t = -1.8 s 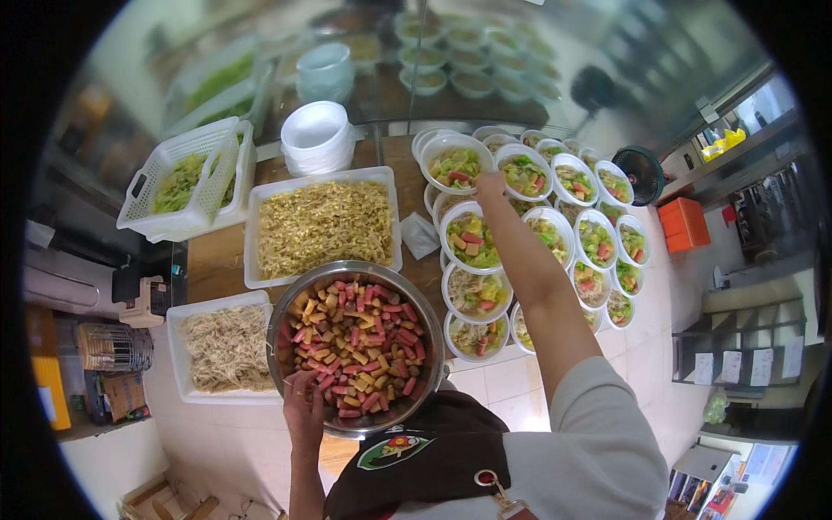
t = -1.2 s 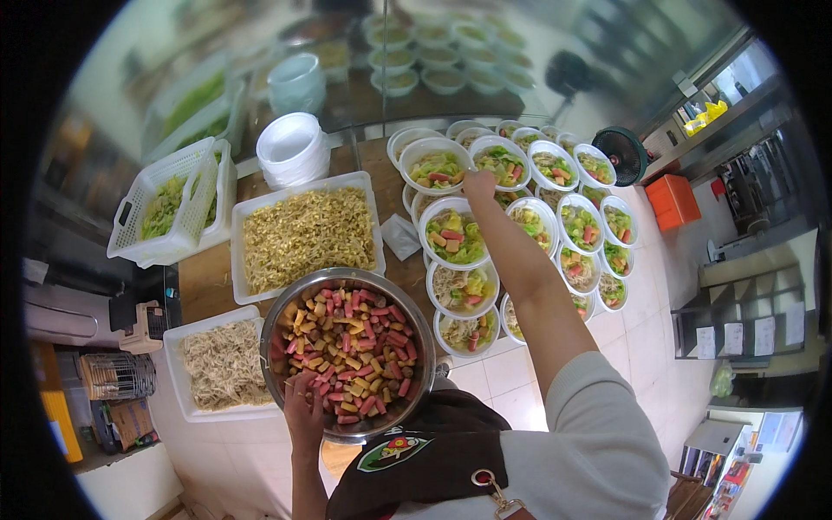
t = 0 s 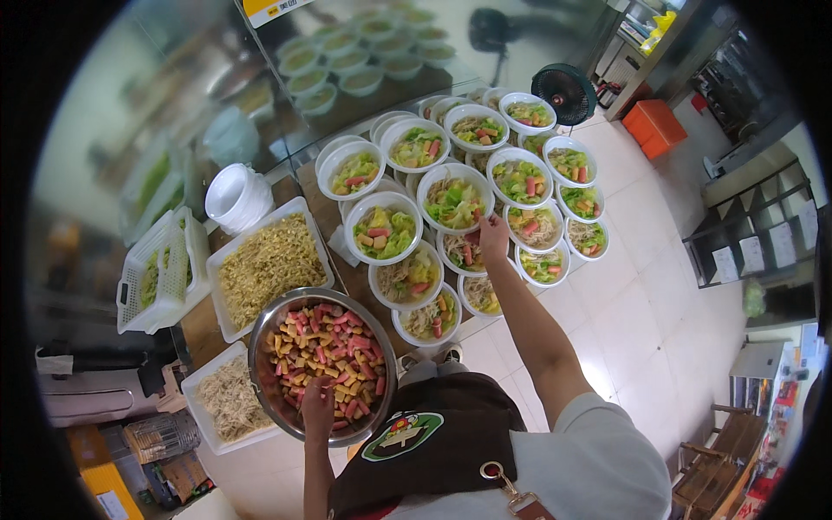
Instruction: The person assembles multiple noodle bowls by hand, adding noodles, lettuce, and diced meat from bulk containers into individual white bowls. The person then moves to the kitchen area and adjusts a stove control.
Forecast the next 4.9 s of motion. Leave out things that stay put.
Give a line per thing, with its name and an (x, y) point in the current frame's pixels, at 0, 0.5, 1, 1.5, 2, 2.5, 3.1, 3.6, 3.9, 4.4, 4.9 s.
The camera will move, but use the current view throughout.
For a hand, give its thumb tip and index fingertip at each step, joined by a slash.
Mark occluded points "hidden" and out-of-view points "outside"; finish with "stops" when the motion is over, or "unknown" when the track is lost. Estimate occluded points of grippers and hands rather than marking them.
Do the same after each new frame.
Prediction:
left hand: (328, 388)/(327, 381) (456, 314)/(462, 313) (476, 268)/(468, 264) (471, 270)/(464, 267) (469, 298)/(471, 298) (473, 249)/(478, 231) (616, 172)/(611, 170) (717, 196)/(712, 197) (645, 169)/(641, 172) (656, 147)/(656, 151) (683, 127)/(680, 127)
right hand: (481, 216)/(479, 220) (485, 209)/(483, 213) (485, 208)/(483, 211) (480, 211)/(477, 215) (557, 286)/(552, 281) (574, 439)/(570, 438) (684, 286)/(680, 286) (635, 378)/(634, 386) (691, 298)/(691, 301) (718, 207)/(719, 210) (723, 201)/(722, 202)

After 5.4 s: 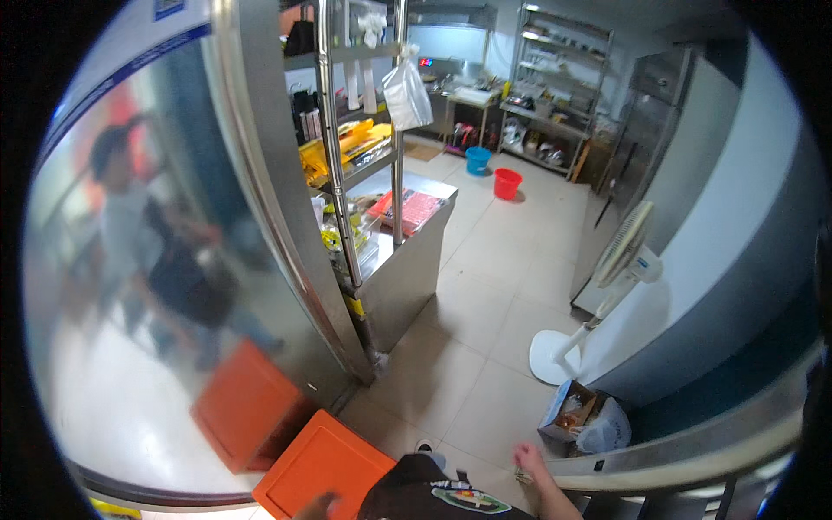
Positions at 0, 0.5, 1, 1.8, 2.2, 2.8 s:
left hand: (348, 479)/(347, 477) (445, 272)/(444, 272) (415, 305)/(413, 311) (420, 208)/(422, 209) (398, 181)/(398, 182) (399, 152)/(399, 154)
right hand: (516, 449)/(514, 451) (557, 408)/(556, 412) (522, 213)/(523, 215) (470, 143)/(471, 144) (476, 159)/(479, 160) (443, 125)/(443, 126)

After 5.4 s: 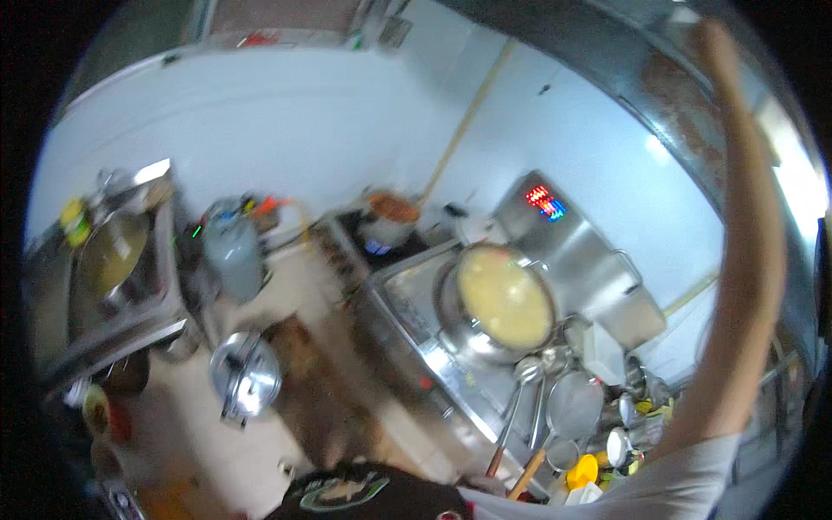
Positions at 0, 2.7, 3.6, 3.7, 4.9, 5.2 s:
left hand: (246, 498)/(246, 497) (242, 357)/(246, 365) (324, 250)/(325, 253) (328, 246)/(330, 247) (263, 253)/(265, 252) (291, 266)/(295, 263)
right hand: (695, 25)/(706, 17) (481, 173)/(483, 156) (378, 260)/(379, 261) (379, 260)/(379, 261) (333, 254)/(333, 256) (325, 263)/(326, 263)

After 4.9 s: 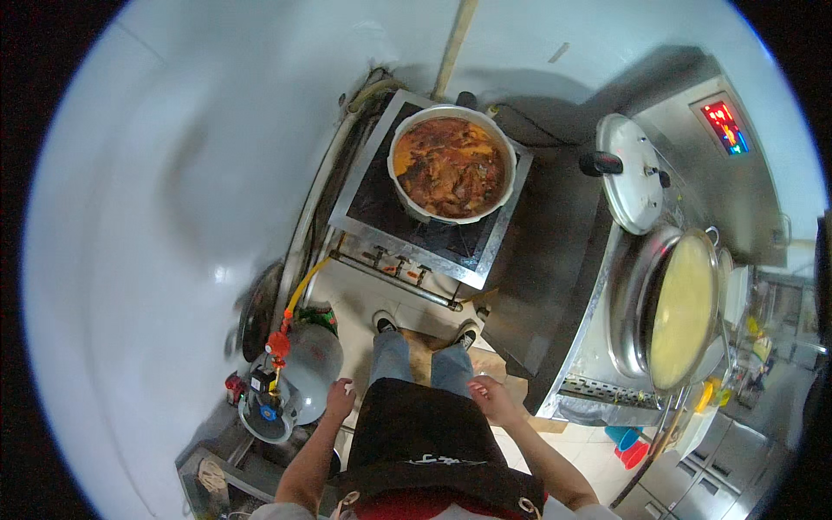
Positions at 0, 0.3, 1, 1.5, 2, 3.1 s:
left hand: (353, 392)/(350, 382) (396, 372)/(394, 361) (411, 370)/(405, 358) stops
right hand: (471, 389)/(469, 385) (430, 334)/(428, 328) (395, 270)/(401, 265) stops

